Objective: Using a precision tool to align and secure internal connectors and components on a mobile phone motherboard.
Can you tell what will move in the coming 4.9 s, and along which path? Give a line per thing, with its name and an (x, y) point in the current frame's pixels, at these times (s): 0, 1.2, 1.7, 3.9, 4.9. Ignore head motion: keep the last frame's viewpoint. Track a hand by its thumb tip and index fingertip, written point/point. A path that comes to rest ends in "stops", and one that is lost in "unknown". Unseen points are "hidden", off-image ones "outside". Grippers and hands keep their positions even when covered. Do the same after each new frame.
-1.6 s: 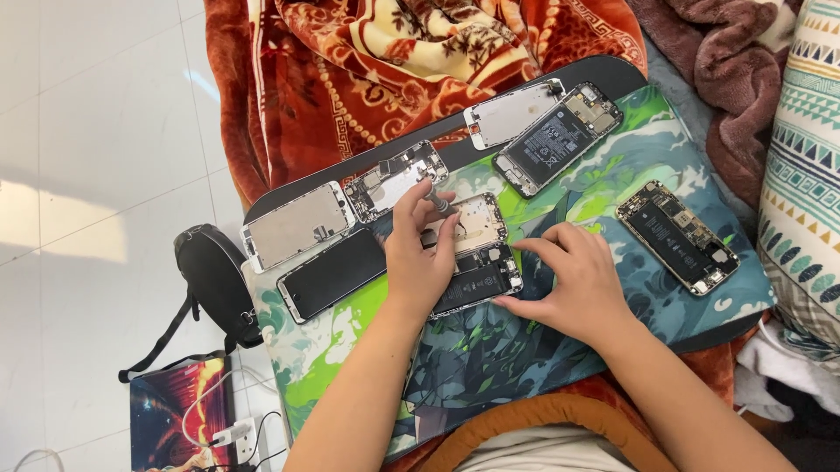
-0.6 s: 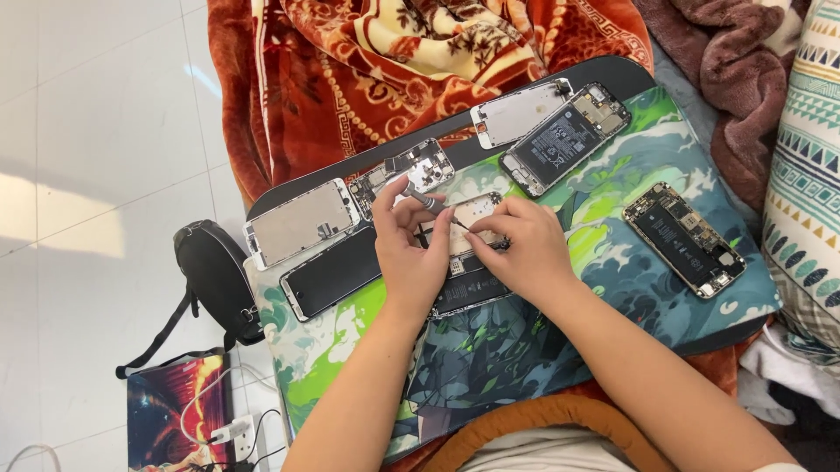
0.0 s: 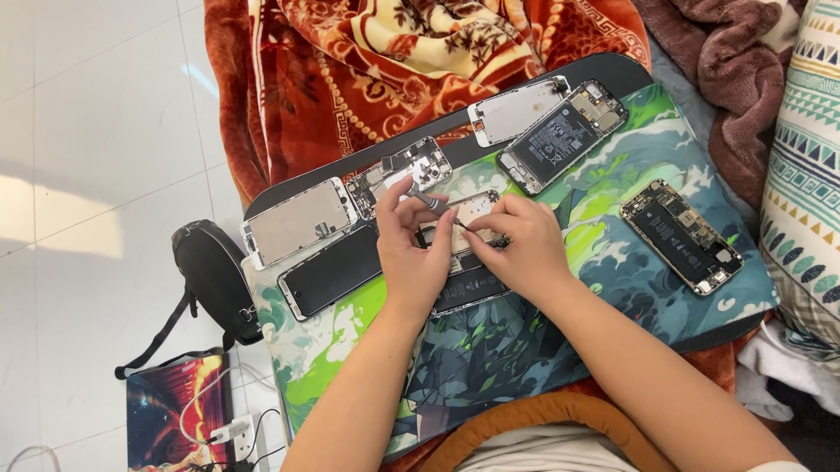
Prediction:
small grey precision screwdriver: (434, 205) (434, 204) (435, 205) (483, 240) (501, 251)
left hand: (452, 213)/(406, 178) (450, 213)/(405, 180) (451, 213)/(406, 179) (495, 256)/(480, 218) (502, 261)/(503, 225)

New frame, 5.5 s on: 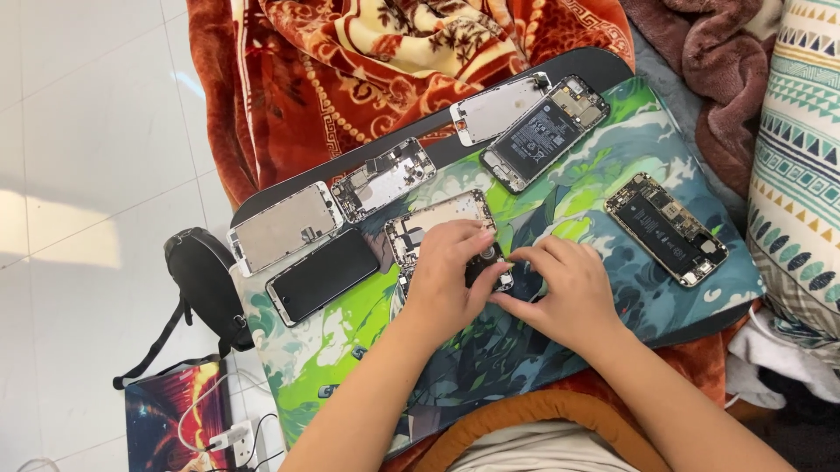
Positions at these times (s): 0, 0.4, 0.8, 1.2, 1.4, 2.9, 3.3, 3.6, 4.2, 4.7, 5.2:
small grey precision screwdriver: (487, 252) (487, 248) (491, 249) (493, 249) (492, 250) (459, 229) (418, 213) (451, 224) (479, 242) (490, 253) (490, 253)
left hand: (504, 259)/(493, 228) (507, 257)/(491, 226) (508, 256)/(500, 224) (508, 255)/(504, 223) (496, 257)/(501, 226) (469, 243)/(447, 204) (433, 224)/(395, 188) (465, 239)/(436, 199) (488, 256)/(477, 217) (514, 253)/(498, 237) (509, 258)/(494, 235)
right hand: (499, 294)/(512, 260) (498, 294)/(513, 259) (497, 292)/(514, 257) (498, 291)/(515, 258) (498, 291)/(514, 258) (503, 280)/(511, 258) (503, 279)/(511, 255) (503, 277)/(513, 255) (506, 278)/(513, 257) (502, 289)/(513, 256) (501, 289)/(513, 256)

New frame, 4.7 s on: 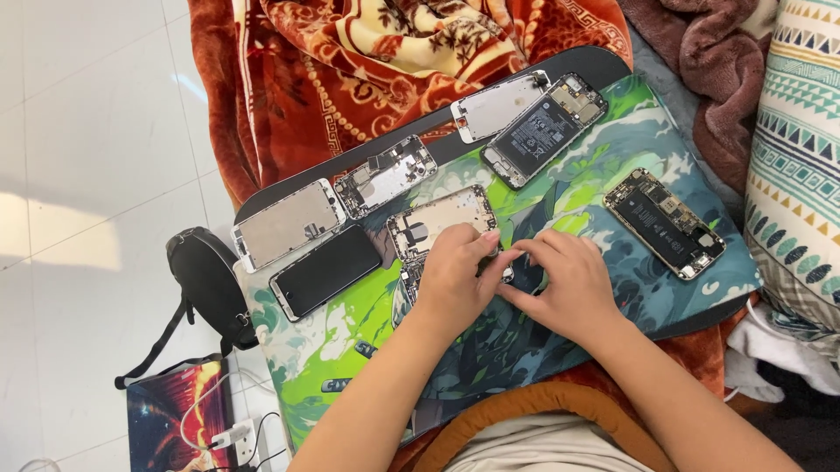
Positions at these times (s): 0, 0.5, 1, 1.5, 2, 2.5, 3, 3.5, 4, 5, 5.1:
small grey precision screwdriver: (491, 249) (491, 249) (494, 249) (499, 254) (497, 251) (493, 244) (491, 243) (491, 242) (414, 202) (429, 203) (429, 204)
left hand: (515, 250)/(499, 234) (509, 254)/(495, 232) (509, 251)/(499, 229) (506, 256)/(508, 236) (503, 254)/(505, 231) (512, 252)/(498, 222) (500, 249)/(494, 222) (500, 249)/(500, 219) (426, 213)/(390, 181) (439, 215)/(418, 182) (438, 215)/(415, 182)

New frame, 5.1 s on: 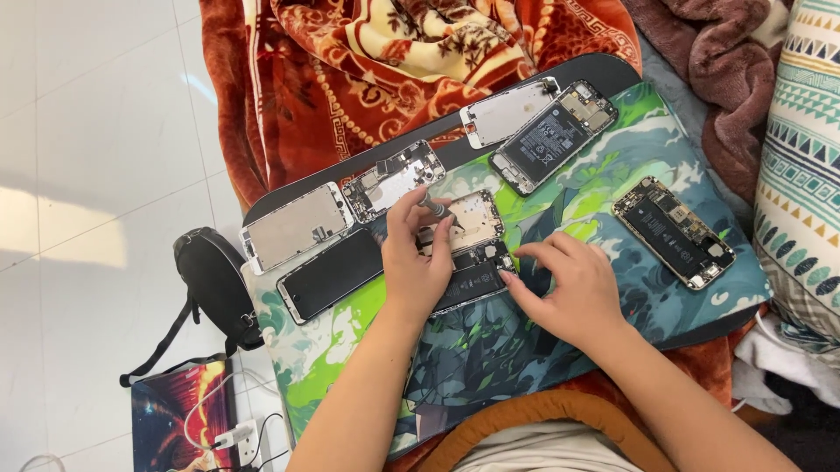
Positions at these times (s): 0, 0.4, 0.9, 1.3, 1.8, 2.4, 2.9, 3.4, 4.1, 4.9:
small grey precision screwdriver: (437, 208) (410, 205) (408, 204) (409, 203) (412, 204) (441, 217) (484, 233) (488, 234) (512, 249) hidden
left hand: (447, 219)/(424, 186) (427, 216)/(383, 190) (423, 212)/(380, 186) (424, 213)/(383, 186) (424, 213)/(384, 185) (456, 227)/(420, 196) (492, 249)/(478, 213) (495, 247)/(483, 212) (521, 248)/(525, 219) (530, 250)/(532, 223)
right hand: (509, 275)/(515, 256) (461, 235)/(465, 224) (456, 230)/(459, 224) (459, 227)/(456, 224) (458, 227)/(456, 225) (504, 255)/(504, 227) (506, 295)/(518, 247) stops

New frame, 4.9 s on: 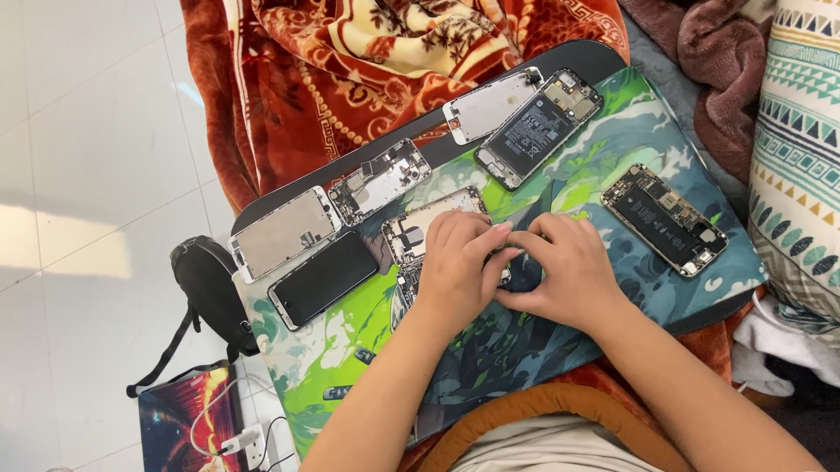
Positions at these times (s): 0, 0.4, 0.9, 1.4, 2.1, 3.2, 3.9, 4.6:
small grey precision screwdriver: hidden hidden hidden hidden hidden (491, 242) (399, 209) (431, 217)
left hand: (512, 244)/(511, 217) (507, 244)/(505, 224) (499, 247)/(496, 223) (509, 243)/(495, 219) (510, 242)/(498, 218) (502, 244)/(501, 218) (417, 222)/(380, 189) (443, 232)/(420, 194)

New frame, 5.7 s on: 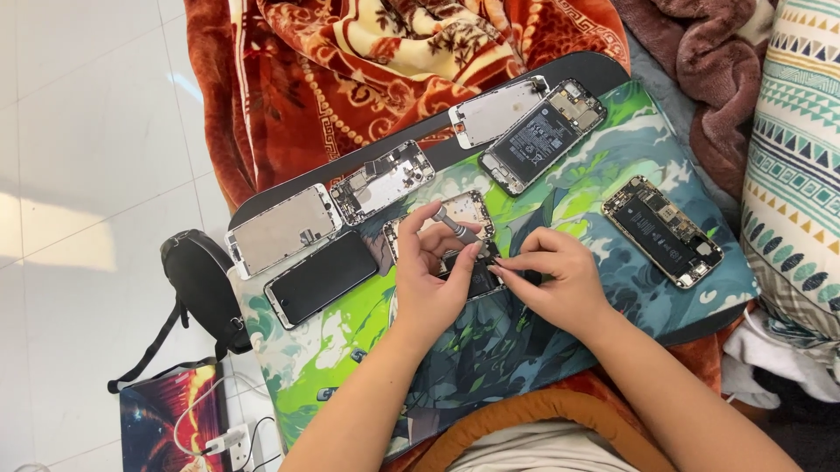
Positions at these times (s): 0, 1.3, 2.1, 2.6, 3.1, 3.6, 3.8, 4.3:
small grey precision screwdriver: (463, 233) (486, 243) hidden hidden hidden hidden hidden hidden
left hand: (477, 246)/(437, 201) (490, 257)/(484, 218) (510, 262)/(517, 239) (517, 256)/(517, 231) (510, 261)/(517, 236) (515, 263)/(513, 238) (508, 260)/(512, 240) (516, 265)/(519, 243)
right hand: (502, 264)/(500, 264) (498, 294)/(505, 251) stops

